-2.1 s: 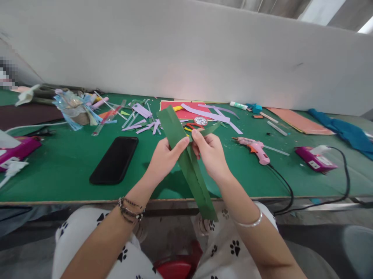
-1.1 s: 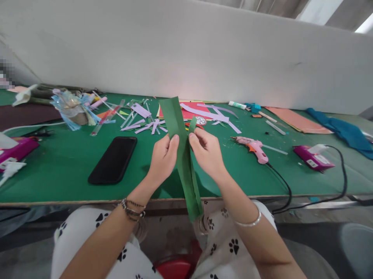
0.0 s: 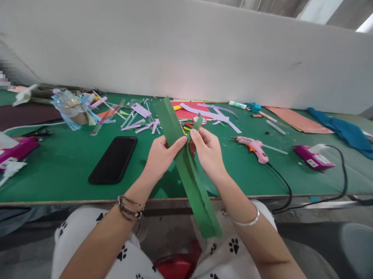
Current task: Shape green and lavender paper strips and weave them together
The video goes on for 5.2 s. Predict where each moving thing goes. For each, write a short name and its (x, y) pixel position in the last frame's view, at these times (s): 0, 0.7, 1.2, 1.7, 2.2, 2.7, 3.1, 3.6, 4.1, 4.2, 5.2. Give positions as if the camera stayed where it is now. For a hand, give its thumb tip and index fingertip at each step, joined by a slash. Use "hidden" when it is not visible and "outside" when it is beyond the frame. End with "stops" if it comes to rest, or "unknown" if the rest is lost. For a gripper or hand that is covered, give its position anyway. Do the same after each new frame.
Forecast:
wide green paper strip: (185, 163) (177, 149) (178, 147) (181, 149) (173, 140) (172, 136) (168, 131) (159, 118) (170, 125) (167, 122) (171, 133)
narrow green paper strip: (197, 125) (200, 128) (198, 126) (204, 130) (204, 130) (204, 130) (196, 133) (201, 130) (194, 130) (194, 130) (198, 132)
left hand: (187, 137)/(183, 143) (183, 134)/(179, 141) (181, 136)/(178, 146) (188, 139)/(183, 148) (180, 133)/(181, 143) (179, 135)/(180, 145) (178, 135)/(175, 149) (178, 133)/(179, 142) (184, 138)/(182, 149) (184, 138)/(182, 147) (180, 136)/(176, 148)
right hand: (190, 130)/(196, 146) (188, 132)/(193, 147) (184, 136)/(192, 152) (185, 131)/(198, 149) (186, 133)/(194, 152) (187, 133)/(196, 151) (179, 138)/(194, 151) (188, 132)/(196, 150) (186, 135)/(196, 147) stops

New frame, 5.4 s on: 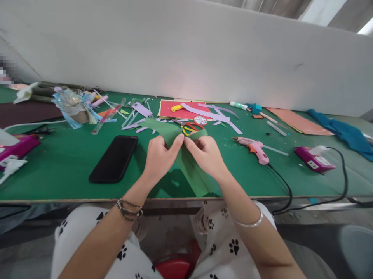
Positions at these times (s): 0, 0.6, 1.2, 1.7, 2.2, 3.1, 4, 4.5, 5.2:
wide green paper strip: (170, 133) (172, 132) (175, 133) (176, 135) (173, 133) (170, 131) (168, 127) (169, 125) (167, 123)
narrow green paper strip: (199, 134) (202, 132) (193, 144) (191, 141) (191, 142) (196, 133) (197, 135) (196, 134) (195, 132)
left hand: (182, 136)/(178, 149) (180, 135)/(176, 146) (182, 138)/(179, 145) (185, 140)/(179, 151) (183, 136)/(179, 150) (182, 136)/(175, 152) (180, 136)/(173, 152) (184, 139)/(174, 154) (186, 141)/(181, 157)
right hand: (183, 139)/(201, 152) (188, 133)/(196, 152) (188, 137)/(194, 146) (188, 139)/(196, 147) (189, 136)/(198, 146) (190, 136)/(201, 147) (186, 137)/(198, 150) (188, 136)/(199, 151) (189, 136)/(201, 149)

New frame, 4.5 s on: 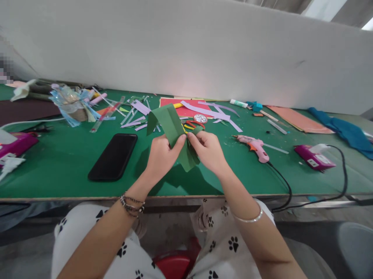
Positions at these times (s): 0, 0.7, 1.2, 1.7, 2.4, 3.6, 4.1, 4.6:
wide green paper strip: (169, 122) (166, 121) (155, 119) (158, 130) (158, 130) (160, 130) (195, 157) (191, 101)
narrow green paper strip: (196, 132) (195, 130) (191, 141) (190, 143) (193, 137) (200, 135) (228, 126) (264, 112)
left hand: (184, 137)/(174, 152) (186, 139)/(181, 155) (181, 136)/(176, 151) (185, 139)/(184, 146) (184, 137)/(179, 150) (182, 140)/(175, 152) (193, 188)/(201, 178) (191, 105)/(191, 106)
right hand: (188, 133)/(199, 149) (189, 134)/(201, 147) (186, 137)/(199, 149) (186, 137)/(198, 150) (186, 136)/(196, 153) (194, 136)/(194, 146) (231, 126)/(225, 136) (258, 118)/(246, 132)

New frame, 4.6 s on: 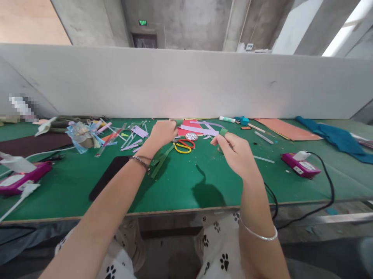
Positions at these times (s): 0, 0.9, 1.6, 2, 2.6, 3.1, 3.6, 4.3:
narrow green paper strip: (223, 133) (199, 160) (172, 171) (170, 170) (169, 169) (167, 173) (170, 168) (173, 176)
left hand: (175, 129)/(176, 128) (202, 187)/(206, 177) (170, 164)/(177, 163) (168, 154)/(175, 161) (168, 155)/(173, 163) (167, 157)/(171, 160) (180, 165)/(179, 166) (180, 168)/(181, 177)
right hand: (218, 138)/(214, 148) (199, 167)/(198, 181) (182, 156)/(179, 155) (165, 170)/(161, 162) (170, 168)/(165, 162) (167, 169)/(161, 162) (175, 158)/(169, 152) (177, 157)/(181, 158)

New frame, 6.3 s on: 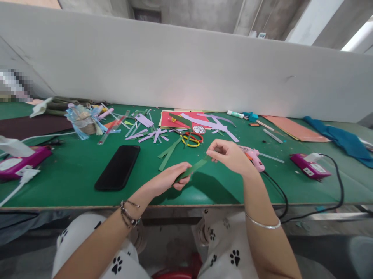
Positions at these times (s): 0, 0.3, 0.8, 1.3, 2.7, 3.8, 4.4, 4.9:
narrow green paper strip: (194, 169) (195, 166) (188, 164) (188, 168) (173, 171) (155, 226) (162, 198) (171, 203)
bunch of lavender paper strips: (223, 128) (223, 128) (223, 128) (226, 128) hidden (221, 84) (160, 159) (162, 171)
left hand: (190, 163)/(190, 175) (192, 166)/(192, 167) (176, 168)/(176, 173) (173, 173)/(175, 177) (172, 155)/(172, 168) (166, 204)/(154, 209) (172, 150)/(174, 160) (171, 162)/(170, 175)
right hand: (206, 153)/(211, 155) (207, 153)/(210, 154) (228, 126)/(226, 127) (228, 128)/(229, 127) unknown

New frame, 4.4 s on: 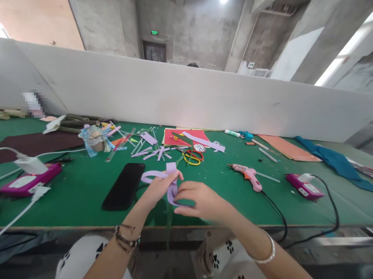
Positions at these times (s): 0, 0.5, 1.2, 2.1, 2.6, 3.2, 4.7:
wide green paper strip: (183, 138) (187, 140) (213, 142) stops
narrow green paper strip: (170, 217) (177, 222) hidden (164, 236) (176, 218) (178, 194) (191, 197)
bunch of lavender paper strips: (169, 180) (170, 191) (174, 193) (180, 190) (201, 156) (203, 149) (203, 149)
long lavender paper strip: (203, 142) (203, 142) (202, 141) (196, 140) stops
left hand: (179, 171)/(180, 180) (177, 181)/(176, 194) (180, 184)/(178, 197) (189, 202)/(185, 216) (187, 203)/(188, 207) (167, 181)/(172, 180) (185, 179)/(184, 182)
right hand: (176, 202)/(177, 202) (191, 150)/(192, 153) (208, 140)/(209, 139) (170, 187)/(172, 191) (199, 141)/(200, 148) (185, 160)/(179, 163) (186, 179)/(185, 173)

